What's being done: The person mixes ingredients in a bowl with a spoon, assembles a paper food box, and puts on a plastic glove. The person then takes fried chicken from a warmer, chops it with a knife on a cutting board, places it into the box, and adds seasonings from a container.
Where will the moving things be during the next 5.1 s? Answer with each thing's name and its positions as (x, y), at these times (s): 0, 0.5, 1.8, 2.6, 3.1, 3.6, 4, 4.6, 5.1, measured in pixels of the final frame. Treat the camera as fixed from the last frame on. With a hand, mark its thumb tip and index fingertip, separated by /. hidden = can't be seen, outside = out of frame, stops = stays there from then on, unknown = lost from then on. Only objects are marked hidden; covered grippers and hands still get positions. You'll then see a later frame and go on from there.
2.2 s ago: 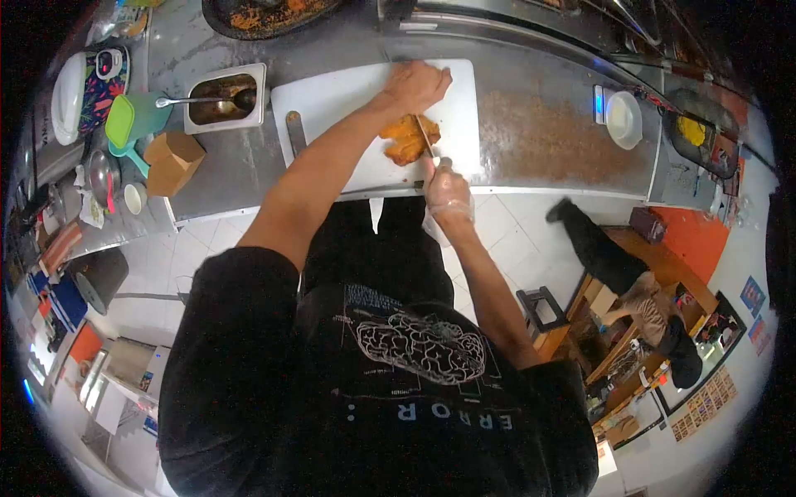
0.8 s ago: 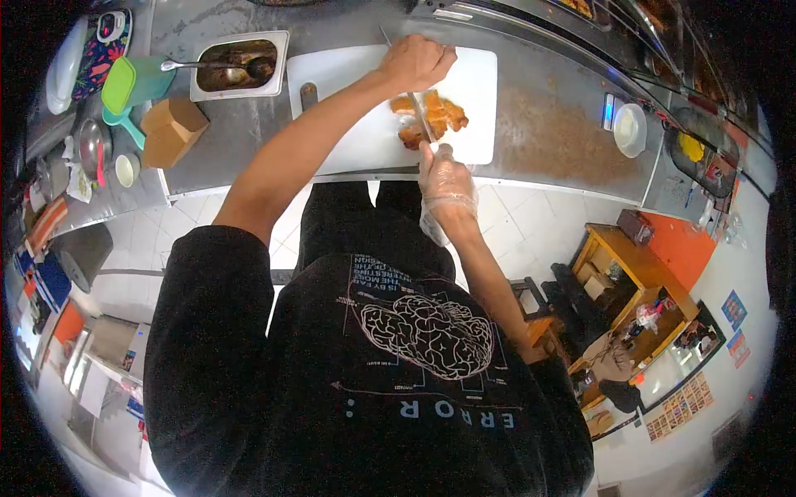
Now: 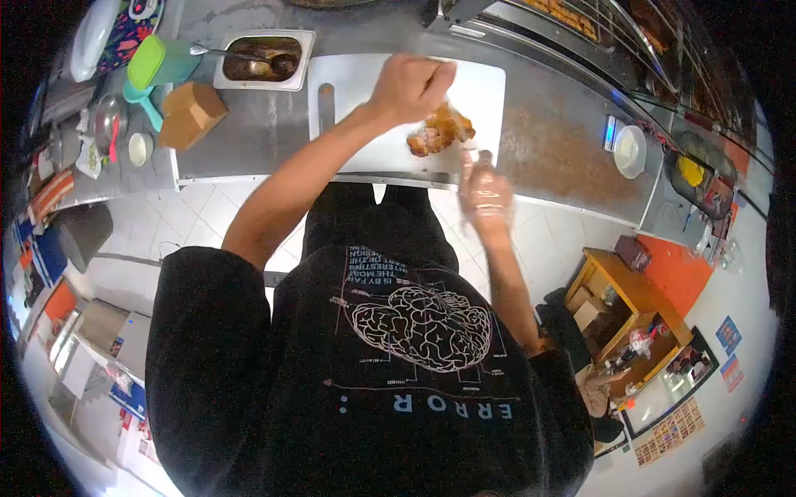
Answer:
white-handled kitchen knife: (464, 135) (503, 93) stops
fried chicken: (439, 132) (439, 132) (417, 121) (423, 118) (462, 104) (372, 142) (350, 154) (381, 148) (381, 140)
brown paper food box: (192, 114) (192, 114) (271, 166) (339, 187) (401, 136) (375, 143) (353, 161) (390, 146) (388, 144)
left hand: (451, 72)/(428, 87) (245, 132)/(200, 175) (312, 192)/(251, 164) (381, 200)/(321, 189) (391, 163)/(360, 121) (388, 164)/(340, 137) (375, 175)/(322, 158) (407, 167)/(365, 132) (397, 165)/(351, 132)
right hand: (467, 155)/(482, 162) (485, 136)/(511, 121) (434, 156)/(429, 103) (436, 140)/(428, 137) (456, 111)/(456, 101) (435, 108)/(427, 92) (451, 134)/(420, 121) (413, 153)/(413, 131) (464, 119)/(462, 115)

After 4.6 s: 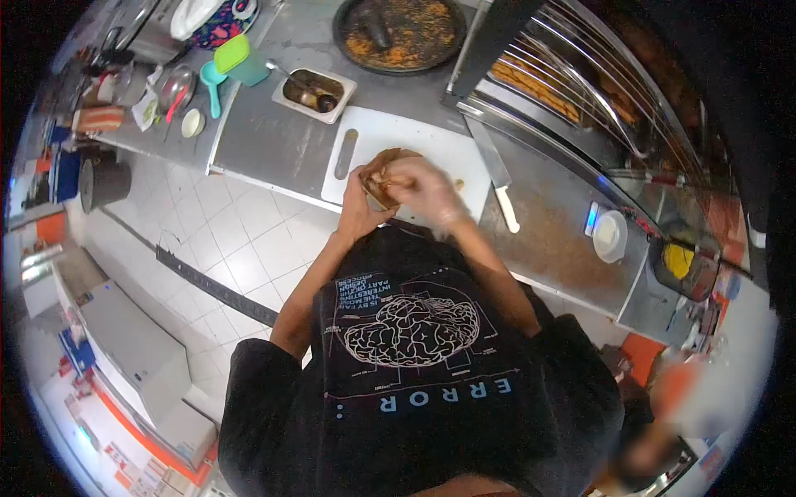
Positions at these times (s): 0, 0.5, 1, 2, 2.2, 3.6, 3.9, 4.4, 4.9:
fried chicken: (379, 184) (381, 179) (383, 177) (383, 177) (383, 177) (383, 177) (383, 177) (279, 158) (266, 143)
brown paper food box: (384, 178) (384, 177) (386, 178) (386, 178) (386, 178) (386, 178) (379, 177) (271, 154) (262, 143)
left hand: (396, 207)/(370, 168) (389, 206)/(360, 167) (382, 206)/(342, 161) (476, 198)/(469, 184) (476, 189)/(473, 185) (408, 98)/(407, 81) (333, 181)/(337, 173) (262, 265)/(268, 272) (213, 302)/(223, 299)
right hand: (401, 186)/(405, 170) (457, 187)/(457, 184) (429, 168)/(419, 164) (512, 209)/(489, 186) (531, 209)/(496, 183) (512, 187)/(511, 181) (409, 182)/(417, 164) (303, 162)/(305, 162) (228, 72)/(228, 42)

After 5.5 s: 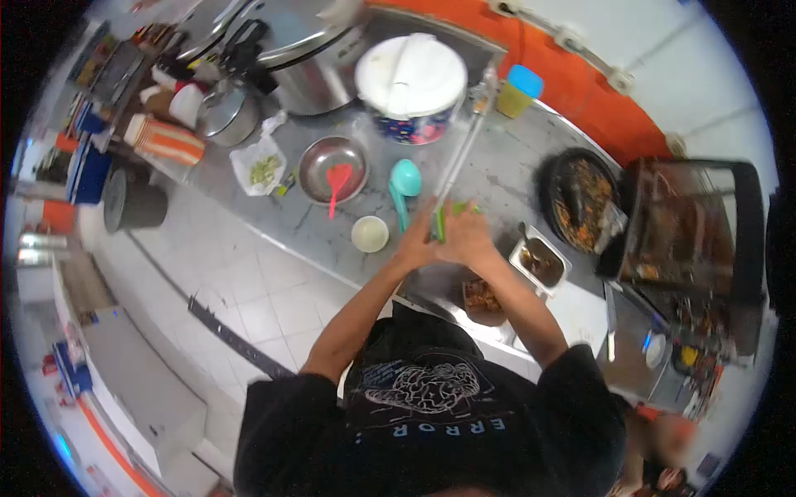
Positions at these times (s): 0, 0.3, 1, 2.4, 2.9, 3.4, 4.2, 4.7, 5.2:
teal plastic container: (448, 229) (451, 227) (424, 207) (468, 237) (486, 263) (465, 253) (460, 262) (456, 270) (411, 238)
green square lid: (450, 216) (490, 187) (481, 184) stops
lime green tongs: (286, 184) (286, 184) (294, 174) hidden (507, 284) (516, 322) (511, 319) (499, 309) (430, 238)
left hand: (449, 249)/(435, 204) (448, 249)/(437, 200) (296, 189)/(290, 180) (453, 259)/(459, 222) (467, 276)/(474, 236) (450, 271)/(451, 230) (445, 280)/(447, 239) (438, 283)/(445, 243) (399, 258)/(395, 214)
right hand: (439, 241)/(449, 199) (471, 188)/(476, 167) (330, 256)/(345, 245) (464, 258)/(465, 257) (519, 299)/(513, 292) (526, 340)/(526, 333) (521, 344)/(521, 337) (507, 344)/(510, 332) (437, 268)/(437, 261)

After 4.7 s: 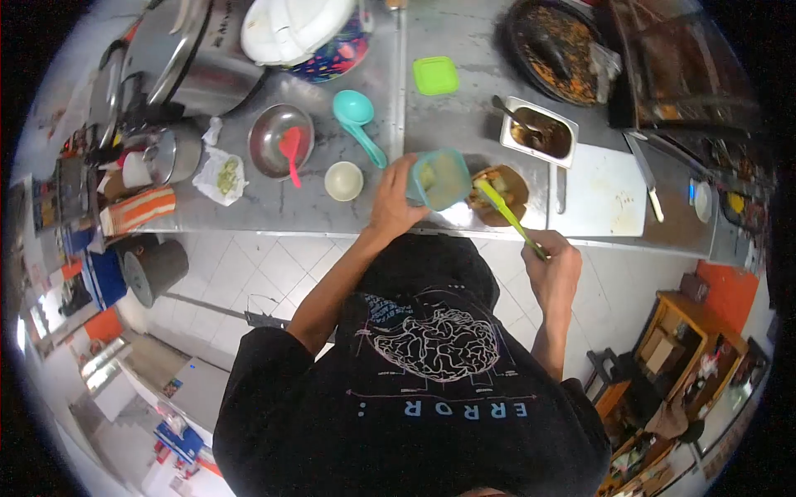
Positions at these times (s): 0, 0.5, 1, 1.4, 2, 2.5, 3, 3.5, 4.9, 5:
fried chicken: (493, 194) (493, 194) (493, 194) (493, 194) (493, 194) (493, 192) (510, 206) (527, 220) hidden hidden
brown paper food box: (499, 196) (499, 196) (499, 196) (499, 196) (499, 196) (498, 196) (510, 218) (530, 232) (685, 227) (691, 217)
teal plastic container: (438, 180) (373, 170) (367, 80) (353, 86) (334, 101) stops
lime green tongs: (502, 207) (377, 165) (351, 71) (351, 85) (331, 97) stops
left hand: (429, 201)/(413, 157) (374, 195)/(345, 154) (375, 109)/(339, 74) (365, 111)/(331, 83) (341, 125)/(310, 107) (482, 183)/(461, 170) (495, 210)/(479, 207) (518, 230)/(501, 223) (582, 241)/(569, 246) (579, 242)/(568, 249)
right hand: (528, 246)/(528, 230) (402, 193)/(401, 185) (378, 86)/(388, 88) (361, 93)/(369, 99) (355, 118)/(379, 126) (505, 210)/(504, 228) (528, 234)/(532, 238) (543, 245)/(549, 249) (678, 238)/(669, 236) (685, 225)/(677, 221)

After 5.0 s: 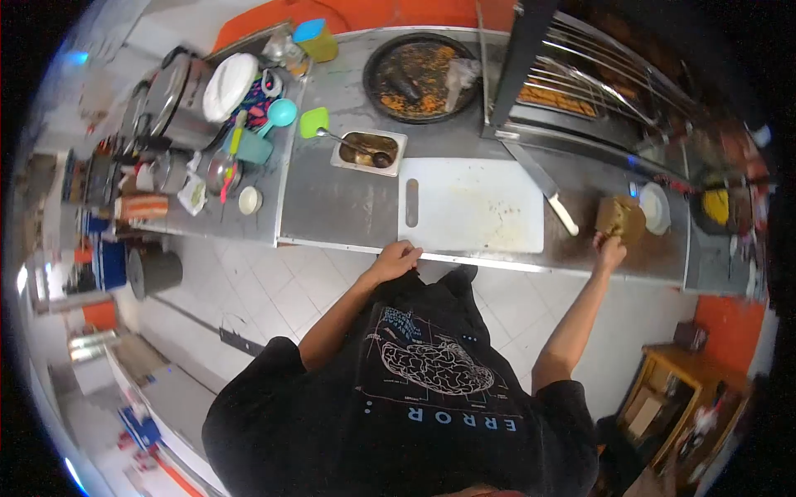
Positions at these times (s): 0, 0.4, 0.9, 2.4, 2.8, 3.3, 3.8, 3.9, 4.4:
brown paper food box: (619, 220) (613, 204) (602, 202) stops
teal plastic container: (250, 147) (250, 147) (250, 147) (253, 155) (257, 144) (255, 146) (266, 135) stops
green square lid: (313, 122) (313, 122) (313, 122) (232, 138) (238, 139) (240, 140) (247, 127) stops
lime green tongs: (235, 142) (235, 142) (235, 142) (204, 136) (210, 132) (209, 135) (221, 182) (231, 188) (246, 131)
left hand: (420, 250)/(413, 259) (391, 252)/(390, 261) (313, 213)/(310, 216) (205, 149)/(217, 149) (211, 145)/(221, 151) (208, 150)/(218, 147) (223, 204)/(231, 205) (231, 208)/(236, 209) (240, 150)/(236, 152)
right hand: (614, 234)/(602, 232) (608, 212)/(593, 220) (378, 224)/(384, 225) (221, 153)/(225, 125) (227, 154)/(225, 129) (232, 158)/(227, 130) (238, 147)/(232, 119) (233, 152)/(233, 132) (310, 215)/(314, 203)

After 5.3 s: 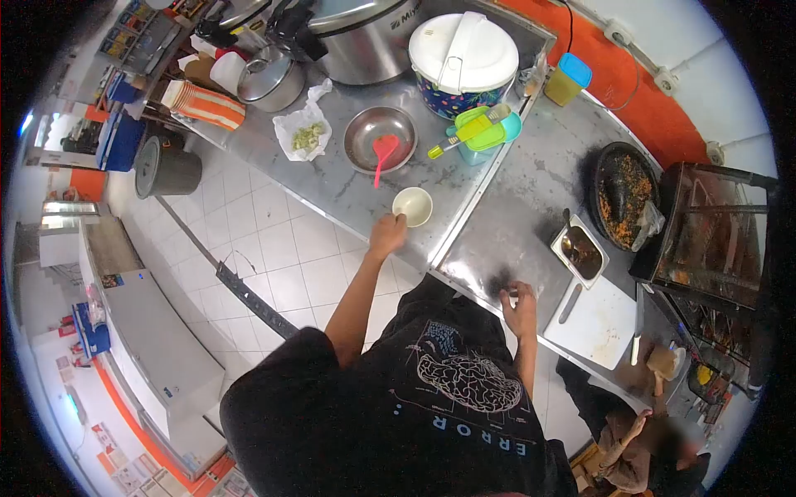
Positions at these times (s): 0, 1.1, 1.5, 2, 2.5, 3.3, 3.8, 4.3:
small white cup: (412, 206) (395, 159) (395, 159) hidden hidden hidden hidden hidden
food warmer sliding glass door: hidden (711, 357) (711, 357) (715, 365) (724, 359) (714, 314) (699, 264) (721, 363)
left hand: (403, 216)/(395, 225) (534, 371)/(533, 380) (527, 414)/(548, 403) (702, 366)/(699, 352) (720, 348)/(714, 343) (709, 313)/(698, 311) (691, 269)/(676, 264) (675, 398)/(660, 393)
right hand: (504, 293)/(510, 285) (525, 381)/(532, 366) (540, 428)/(543, 407) (523, 424)/(517, 421) (569, 412)/(563, 409) (598, 429)/(596, 426) (584, 433)/(581, 430) (647, 422)/(647, 419)

